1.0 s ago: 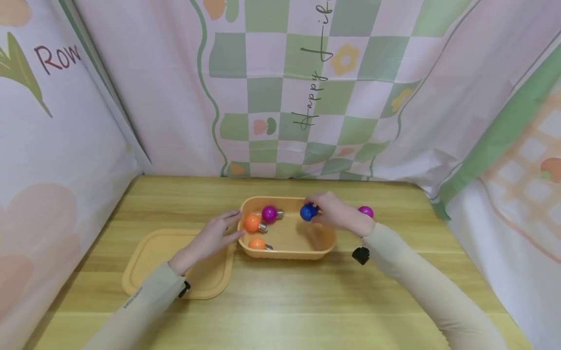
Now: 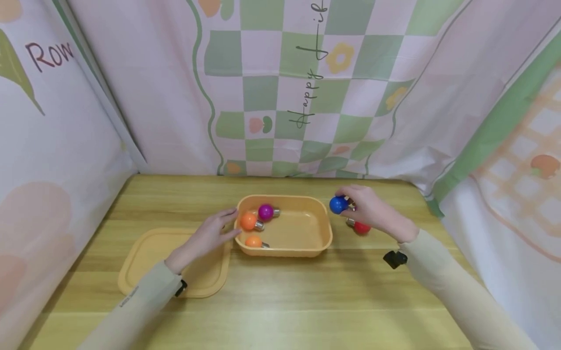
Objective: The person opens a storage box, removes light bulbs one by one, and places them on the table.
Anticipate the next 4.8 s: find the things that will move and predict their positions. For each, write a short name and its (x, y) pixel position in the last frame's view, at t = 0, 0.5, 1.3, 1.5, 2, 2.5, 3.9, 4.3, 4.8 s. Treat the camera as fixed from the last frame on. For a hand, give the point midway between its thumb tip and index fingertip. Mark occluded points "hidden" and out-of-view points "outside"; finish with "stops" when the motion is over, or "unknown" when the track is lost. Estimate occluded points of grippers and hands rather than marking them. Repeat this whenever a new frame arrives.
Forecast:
blue light bulb: (338, 205) (354, 212) (378, 215) stops
right hand: (350, 206) (368, 213) (390, 217) (389, 216) (389, 217) (389, 217) (393, 218) (394, 217) (384, 212)

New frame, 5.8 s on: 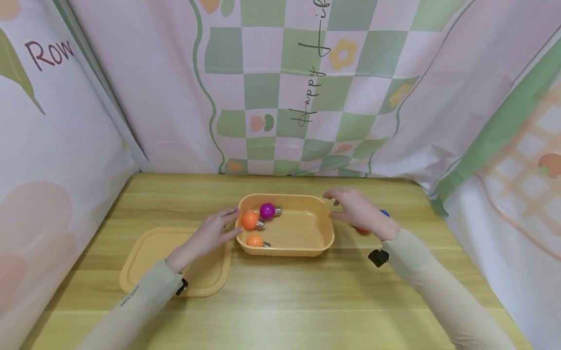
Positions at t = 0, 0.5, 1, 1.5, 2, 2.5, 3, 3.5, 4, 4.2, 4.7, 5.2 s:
orange light bulb: (256, 241) (256, 241) (256, 241) (256, 241) (256, 241) (256, 241) (255, 242) (256, 241) (265, 238) (270, 235) (282, 227) (302, 220)
right hand: (339, 206) (320, 212) (301, 222) (284, 232) (273, 237) (270, 241) (269, 243) (268, 241) (277, 237) (281, 236) (295, 227) (315, 223)

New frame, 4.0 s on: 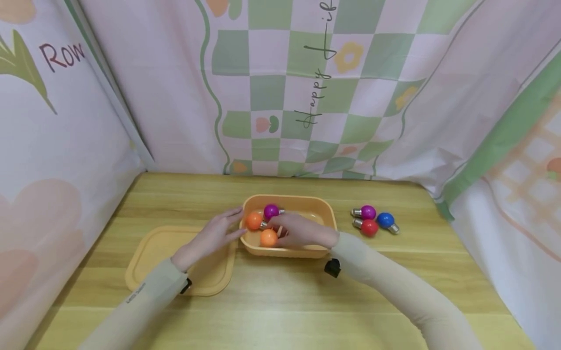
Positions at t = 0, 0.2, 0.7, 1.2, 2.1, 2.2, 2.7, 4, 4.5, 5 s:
orange light bulb: (269, 238) (274, 236) (286, 227) (306, 221) (344, 215) (348, 216) (361, 215) (385, 226) (388, 230) (387, 232)
right hand: (280, 238) (285, 236) (299, 228) (319, 224) (358, 219) (361, 219) (375, 217) (398, 227) (401, 232) (402, 234)

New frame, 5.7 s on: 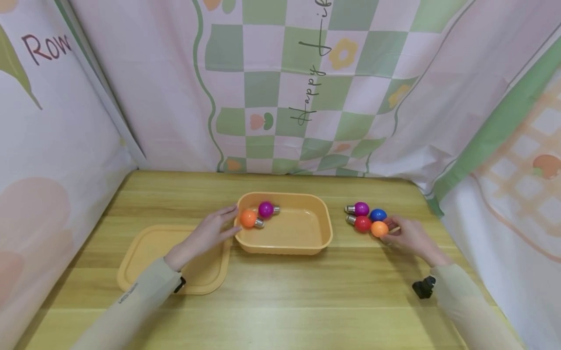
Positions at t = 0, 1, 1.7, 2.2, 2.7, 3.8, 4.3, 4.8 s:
right hand: (393, 232) (394, 233) (396, 232) (397, 230) (394, 232) (391, 222) (363, 214) (332, 204)

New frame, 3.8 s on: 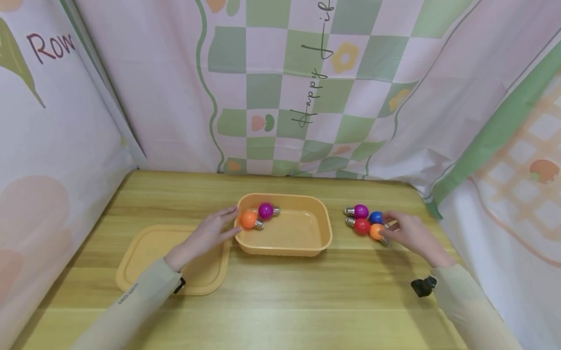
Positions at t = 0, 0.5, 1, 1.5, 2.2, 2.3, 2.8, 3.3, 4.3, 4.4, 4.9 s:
purple light bulb: (266, 211) (266, 211) (266, 211) (266, 211) (266, 211) (266, 211) (266, 211) (268, 215) (284, 213) (289, 212) (315, 202)
right hand: (390, 225) (363, 216) (332, 206) (307, 201) (285, 208) (283, 208) (279, 211) (280, 215) (295, 214) (300, 213) (327, 205)

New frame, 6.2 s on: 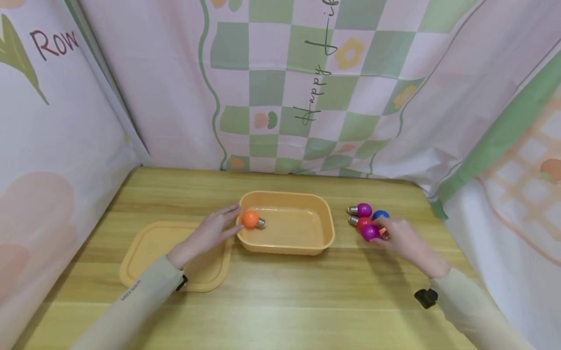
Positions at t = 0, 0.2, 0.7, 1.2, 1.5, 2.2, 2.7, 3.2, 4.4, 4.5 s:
purple light bulb: (371, 232) (371, 236) (372, 240) stops
right hand: (383, 234) (384, 237) (385, 241) (387, 244) (387, 244) (388, 244) (388, 244) (389, 242) stops

